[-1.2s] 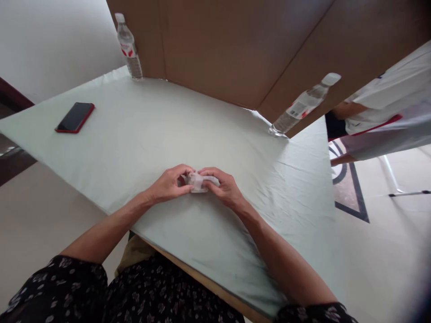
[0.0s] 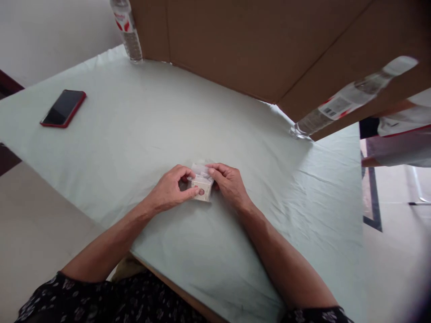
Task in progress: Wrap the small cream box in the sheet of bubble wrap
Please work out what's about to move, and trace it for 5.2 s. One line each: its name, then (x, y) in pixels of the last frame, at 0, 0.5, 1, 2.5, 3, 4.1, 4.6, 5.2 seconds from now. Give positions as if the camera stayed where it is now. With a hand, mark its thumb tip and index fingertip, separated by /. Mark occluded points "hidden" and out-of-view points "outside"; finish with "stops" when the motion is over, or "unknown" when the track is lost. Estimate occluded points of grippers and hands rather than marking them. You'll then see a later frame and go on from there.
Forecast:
small cream box with red print: (201, 190) (203, 189) (202, 191) (197, 182) (199, 180) (202, 183) stops
left hand: (201, 190)/(194, 180) (201, 190)/(194, 180) (201, 193)/(193, 158) (195, 174)/(199, 168) (193, 173)/(198, 167) (194, 180)/(198, 164) (189, 172)/(191, 159) (195, 186)/(198, 163)
right hand: (208, 169)/(203, 170) (207, 169)/(203, 168) (209, 171)/(204, 168) (203, 184)/(197, 176) (198, 192)/(205, 155) (200, 194)/(203, 165) (202, 205)/(206, 161) (201, 195)/(206, 161)

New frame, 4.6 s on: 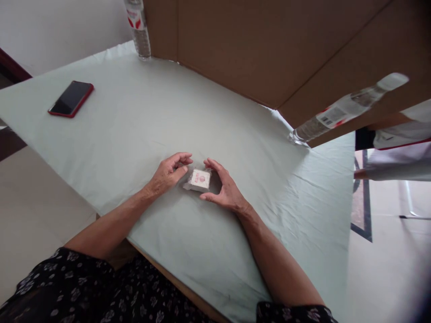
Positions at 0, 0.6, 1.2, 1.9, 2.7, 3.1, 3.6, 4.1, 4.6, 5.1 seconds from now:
small cream box with red print: (200, 180) (201, 180) (199, 181) (195, 180) (201, 187) (201, 193) (196, 200) (198, 190) stops
sheet of bubble wrap: (198, 180) (200, 180) (200, 179) (198, 179) (205, 177) (206, 175) (205, 181) (209, 173) (209, 171) (206, 165)
left hand: (188, 168)/(192, 156) (193, 181)/(198, 160) (191, 178)/(195, 157) (197, 184)/(197, 164) (198, 191)/(202, 157) (200, 190)/(201, 171) (192, 175)/(203, 166) (193, 172)/(191, 162) (187, 170)/(182, 175) (177, 162)/(173, 167)
right hand: (199, 199)/(206, 158) (198, 191)/(206, 159) (209, 181)/(208, 165) (203, 176)/(201, 177) (218, 146)/(214, 151) (218, 135)/(216, 141) (197, 175)/(210, 173) (227, 161)/(228, 169) (228, 161)/(228, 168) (239, 160)/(241, 158)

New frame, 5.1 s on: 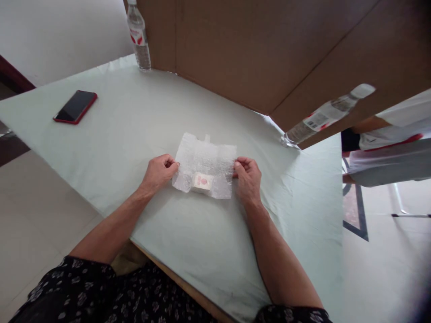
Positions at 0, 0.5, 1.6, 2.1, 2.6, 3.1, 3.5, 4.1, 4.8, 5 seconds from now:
small cream box with red print: (203, 182) (203, 182) (203, 182) (229, 182) (258, 192) stops
sheet of bubble wrap: (205, 167) (203, 169) (200, 184) stops
left hand: (178, 164)/(174, 169) (186, 173)/(188, 157) (188, 208)/(197, 168) (189, 207)/(198, 169) (192, 203)/(197, 167) (193, 200)/(199, 166) (190, 202)/(193, 166) (187, 202)/(190, 166) (198, 197)/(206, 178) (196, 200)/(203, 172)
right hand: (236, 162)/(238, 160) (214, 175)/(215, 167) (217, 198)/(214, 189) (230, 187)/(232, 171) (255, 194)/(261, 178) (207, 201)/(205, 178) (199, 215)/(204, 180) (202, 216)/(207, 179) (206, 203)/(207, 181) (205, 205)/(207, 181)

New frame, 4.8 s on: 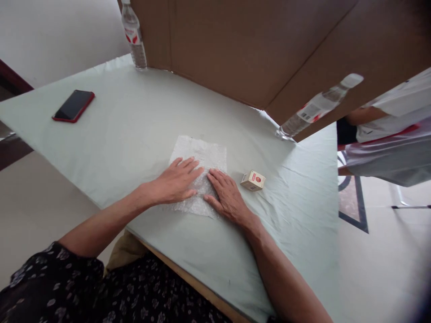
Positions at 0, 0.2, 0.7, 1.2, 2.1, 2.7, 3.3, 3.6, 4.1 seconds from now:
small cream box with red print: (253, 181) (253, 181) (253, 181) (251, 182) (197, 177) (196, 177) (199, 175) (198, 176) (198, 180)
sheet of bubble wrap: (197, 176) (195, 177) (197, 177) (197, 177) (197, 177) (196, 172) (199, 163) stops
left hand: (194, 190)/(203, 171) (193, 193)/(199, 166) (188, 209)/(194, 183) (185, 195)/(188, 172) (185, 196)/(187, 168) (180, 211)/(188, 193) (191, 178)/(190, 179) (192, 174)/(191, 176) (195, 174)/(190, 179)
right hand: (203, 196)/(204, 175) (202, 197)/(204, 175) (207, 194)/(207, 173) (251, 187)/(256, 174) (198, 184)/(195, 167) (209, 203)/(201, 203) (208, 180)/(209, 182) (204, 174)/(208, 178) (205, 175)/(207, 180)

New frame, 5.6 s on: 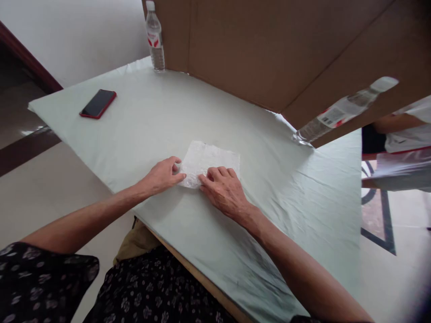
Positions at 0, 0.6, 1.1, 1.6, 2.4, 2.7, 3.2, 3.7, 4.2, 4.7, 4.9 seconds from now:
sheet of bubble wrap: (209, 165) (213, 164) (221, 164) (224, 172) (220, 169) (219, 169) (215, 167) (211, 169) (214, 172) stops
left hand: (186, 174)/(182, 164) (197, 175)/(190, 174) (206, 174)/(206, 176) (205, 183)/(210, 181) (211, 187)/(214, 182) (212, 189)/(214, 185) (210, 189)/(215, 187) (210, 188)/(215, 174) (211, 185)/(217, 180) (212, 184)/(223, 182) (213, 184)/(224, 179)
right hand: (204, 184)/(203, 181) (203, 183)/(203, 182) (205, 187)/(203, 167) (245, 188)/(245, 181) (225, 179)/(238, 165) (225, 181)/(237, 163) (219, 176)/(228, 160) (222, 189)/(217, 167) (227, 172)/(223, 158) (223, 161)/(224, 157) (213, 156)/(216, 155)

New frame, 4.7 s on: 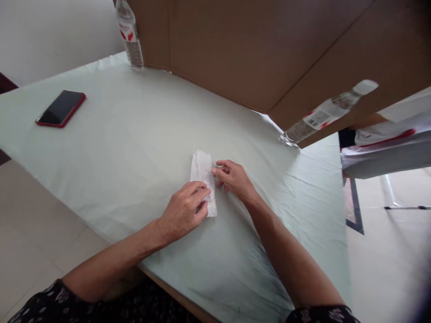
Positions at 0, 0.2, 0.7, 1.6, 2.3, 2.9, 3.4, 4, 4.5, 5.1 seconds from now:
small cream box with red print: hidden hidden hidden (204, 211) (205, 203) (204, 194) stops
sheet of bubble wrap: (203, 182) (203, 183) (207, 186) (204, 209) (204, 198) (204, 188) stops
left hand: (202, 200)/(213, 196) (203, 199)/(214, 193) (201, 199)/(207, 195) (189, 216)/(200, 203) (201, 195)/(196, 197) (198, 193)/(196, 180) (200, 191)/(197, 178) (200, 190)/(199, 178) (200, 190)/(199, 177) (201, 189)/(199, 173)
right hand: (212, 170)/(213, 165) (201, 166)/(204, 162) (205, 169)/(204, 170) (207, 219)/(200, 210) (203, 210)/(202, 179) (200, 195)/(206, 168) (204, 197)/(206, 172) (213, 173)/(208, 165) (211, 169)/(204, 169) (210, 168)/(202, 167)

